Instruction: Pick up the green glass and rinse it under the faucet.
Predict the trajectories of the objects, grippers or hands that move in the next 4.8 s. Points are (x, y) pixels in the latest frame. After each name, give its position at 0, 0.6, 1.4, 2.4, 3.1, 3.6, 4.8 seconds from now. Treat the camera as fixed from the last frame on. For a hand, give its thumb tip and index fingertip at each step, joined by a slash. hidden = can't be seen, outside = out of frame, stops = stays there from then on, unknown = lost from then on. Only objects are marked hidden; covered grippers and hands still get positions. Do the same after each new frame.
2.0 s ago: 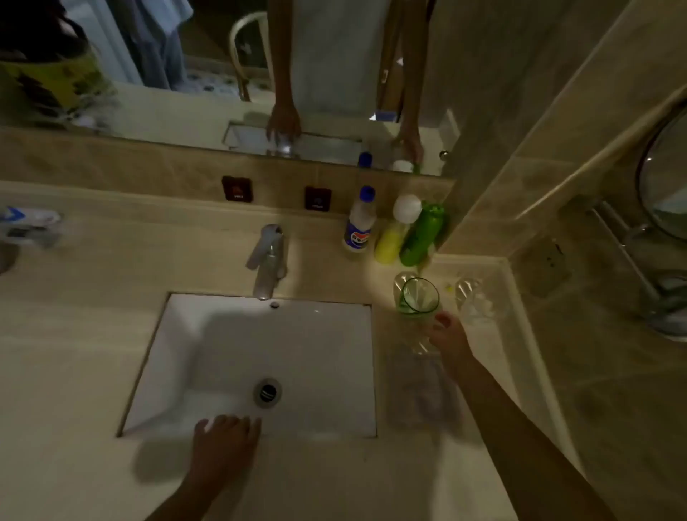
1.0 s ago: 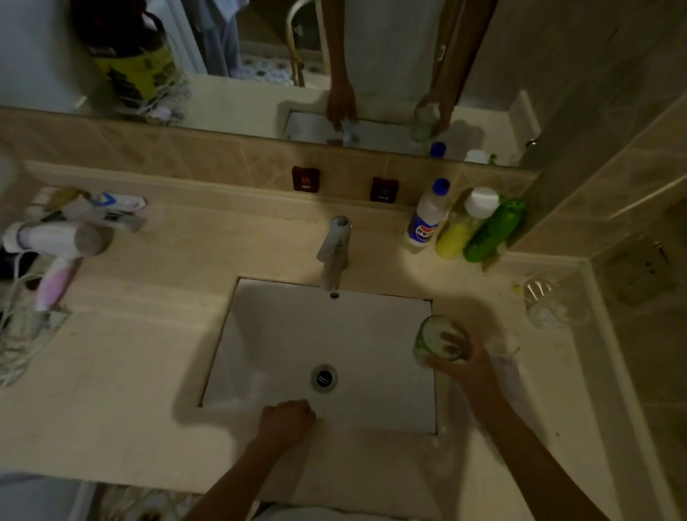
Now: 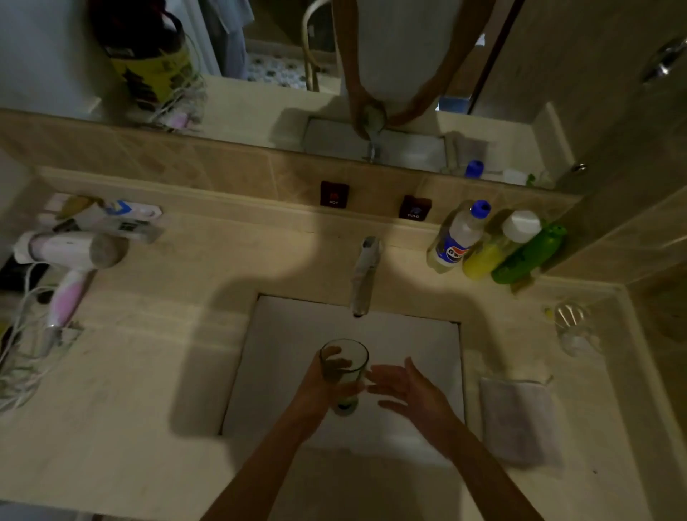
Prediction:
green glass: (343, 371) (356, 342) (361, 328) (358, 334) (359, 331) (360, 330) (352, 336)
left hand: (367, 385)/(342, 355) (372, 371)/(351, 328) (373, 354)/(354, 315) (366, 362)/(349, 321) (367, 360)/(349, 318) (370, 357)/(352, 316) (332, 326)/(348, 324)
right hand: (408, 360)/(372, 373) (367, 269)/(359, 233) (368, 265)/(358, 254) (368, 265)/(359, 253) (371, 262)/(361, 256) (369, 260)/(360, 257) (356, 333)/(355, 322)

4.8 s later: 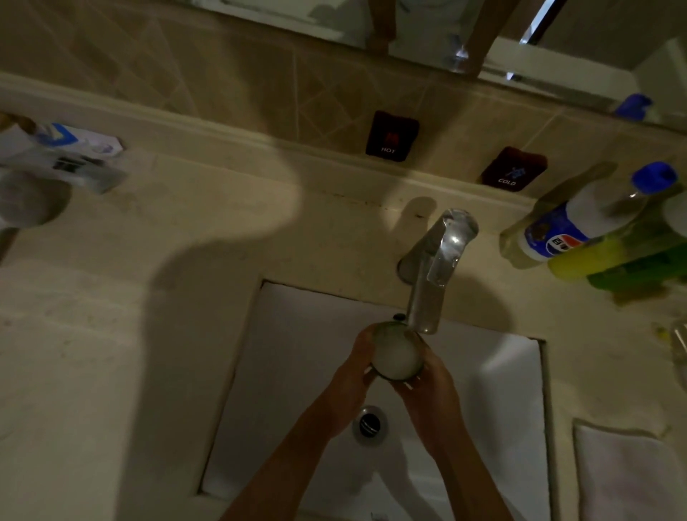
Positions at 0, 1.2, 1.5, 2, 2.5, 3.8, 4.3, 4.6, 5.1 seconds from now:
green glass: (396, 352) (388, 358) (394, 351) (395, 342) (391, 347) (393, 353) (376, 364) (389, 367) (387, 360)
left hand: (369, 335)/(388, 331) (364, 346)/(379, 336) (371, 341)/(385, 331) (375, 332)/(389, 323) (375, 330)/(386, 325) (370, 343)/(379, 330) (386, 354)/(366, 332) (389, 345)/(379, 333) (394, 320)/(402, 337)
right hand: (404, 350)/(400, 332) (410, 348)/(398, 338) (416, 345)/(405, 332) (412, 342)/(400, 329) (412, 341)/(400, 329) (413, 341)/(398, 333) (411, 342)/(383, 356) (410, 350)/(398, 355) (400, 322)/(407, 337)

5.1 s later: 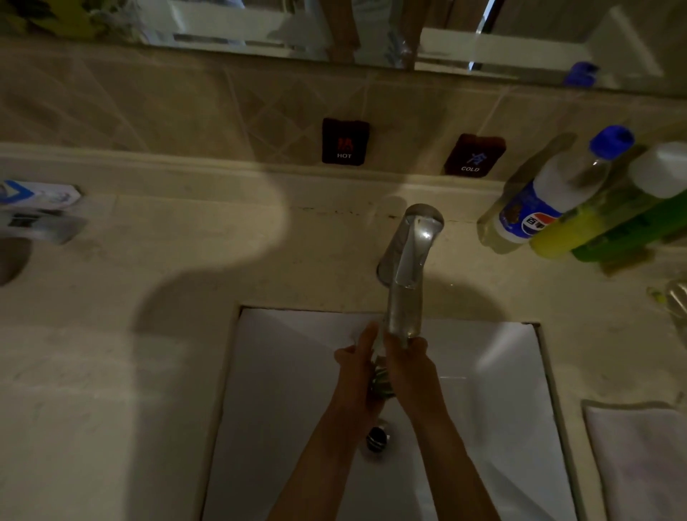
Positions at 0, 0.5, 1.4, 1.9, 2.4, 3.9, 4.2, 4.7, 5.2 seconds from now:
green glass: (380, 371) (376, 367) (390, 357) (393, 359) (391, 358) (374, 416) (370, 427) (375, 450) (370, 451)
chrome faucet lever: (416, 244) (416, 244) (414, 254) (415, 256) (414, 258) (416, 235) stops
left hand: (380, 328)/(393, 344) (376, 332)/(378, 342) (374, 312)/(402, 333) (381, 315)/(407, 333) (376, 316)/(404, 333) (377, 394)/(385, 404) (360, 395)/(378, 408) (380, 404)/(361, 420) (362, 414)/(374, 419)
right hand: (387, 329)/(398, 343) (391, 339)/(389, 325) (418, 239)/(398, 205) (395, 227)/(398, 230) (408, 244)/(401, 237) (383, 396)/(376, 398) (382, 391)/(360, 406) (371, 414)/(360, 428) (370, 427)/(372, 423)

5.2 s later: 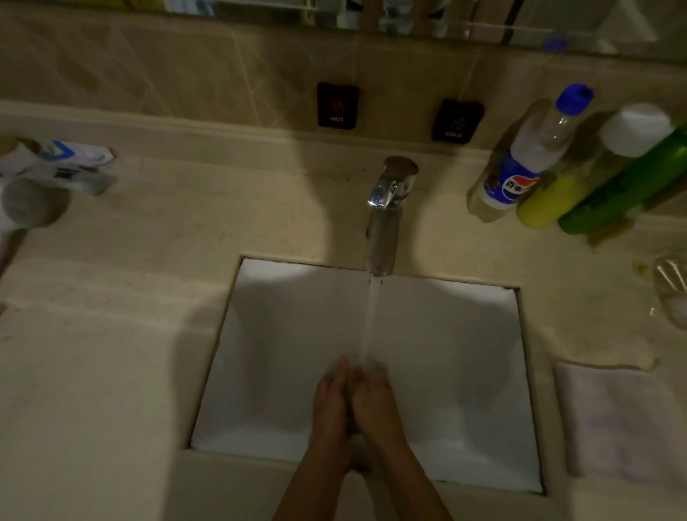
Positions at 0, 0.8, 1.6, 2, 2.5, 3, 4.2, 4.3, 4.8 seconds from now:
green glass: (352, 393) (349, 385) (361, 390) (359, 392) (360, 366) (362, 367) (344, 354) (350, 361) (341, 359)
left hand: (347, 359)/(360, 370) (352, 348)/(349, 362) (356, 360)/(370, 369) (362, 356)/(358, 355) (345, 345)/(360, 345) (348, 359)/(360, 349) (333, 351)/(343, 344) (332, 357)/(347, 347) (325, 352)/(340, 342)
right hand: (353, 368)/(356, 370) (344, 372)/(343, 362) (375, 352)/(370, 363) (385, 347)/(366, 370) (383, 344)/(373, 343) (407, 332)/(384, 337) (372, 341)/(351, 343) (376, 344)/(353, 344) (368, 343)/(349, 345)

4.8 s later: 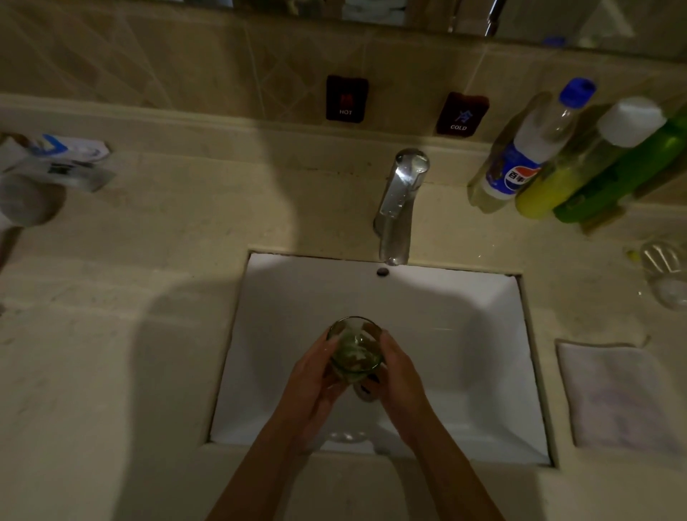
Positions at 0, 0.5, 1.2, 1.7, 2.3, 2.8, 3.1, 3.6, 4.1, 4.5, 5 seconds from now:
green glass: (355, 350) (373, 351) (442, 376) (460, 377) (472, 378) (474, 386) (466, 392) (508, 413) (616, 341) (630, 257) (624, 251)
left hand: (342, 344)/(353, 334) (346, 343)/(366, 340) (363, 424)/(353, 427) (369, 435)/(356, 443) (365, 438)/(351, 446) (370, 433)/(357, 445) (371, 424)/(359, 424) (366, 443)/(359, 448) (407, 437)/(387, 443) (405, 424)/(387, 433) (400, 425)/(384, 437)
right hand: (380, 334)/(360, 337) (348, 387)/(373, 333) (420, 415)/(447, 353) (445, 423)/(461, 357) (453, 411)/(470, 342) (450, 415)/(471, 349) (442, 417)/(464, 349) (470, 417)/(506, 370) (591, 356)/(622, 322) (603, 274)/(645, 253) (601, 274)/(643, 245)

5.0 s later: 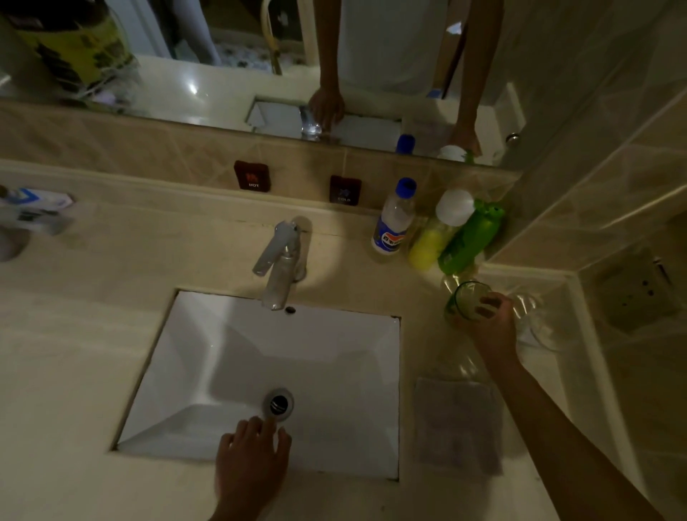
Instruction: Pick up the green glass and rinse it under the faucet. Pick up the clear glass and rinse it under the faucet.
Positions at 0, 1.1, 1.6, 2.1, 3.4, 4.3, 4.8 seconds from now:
clear glass: (543, 325) (547, 328) (524, 374) (393, 407) (274, 347) (296, 326) (295, 328)
left hand: (279, 440)/(269, 450) (281, 441)/(274, 451) (284, 428)/(275, 430) (268, 414)/(277, 431) (279, 370)/(268, 328) (291, 346)/(282, 312) (288, 352)/(279, 312)
right hand: (451, 320)/(486, 298) (523, 327)/(549, 322) (502, 394)/(535, 367) (366, 449)/(395, 393) (287, 255)/(294, 217) (270, 238)/(282, 232) (285, 252)/(276, 233)

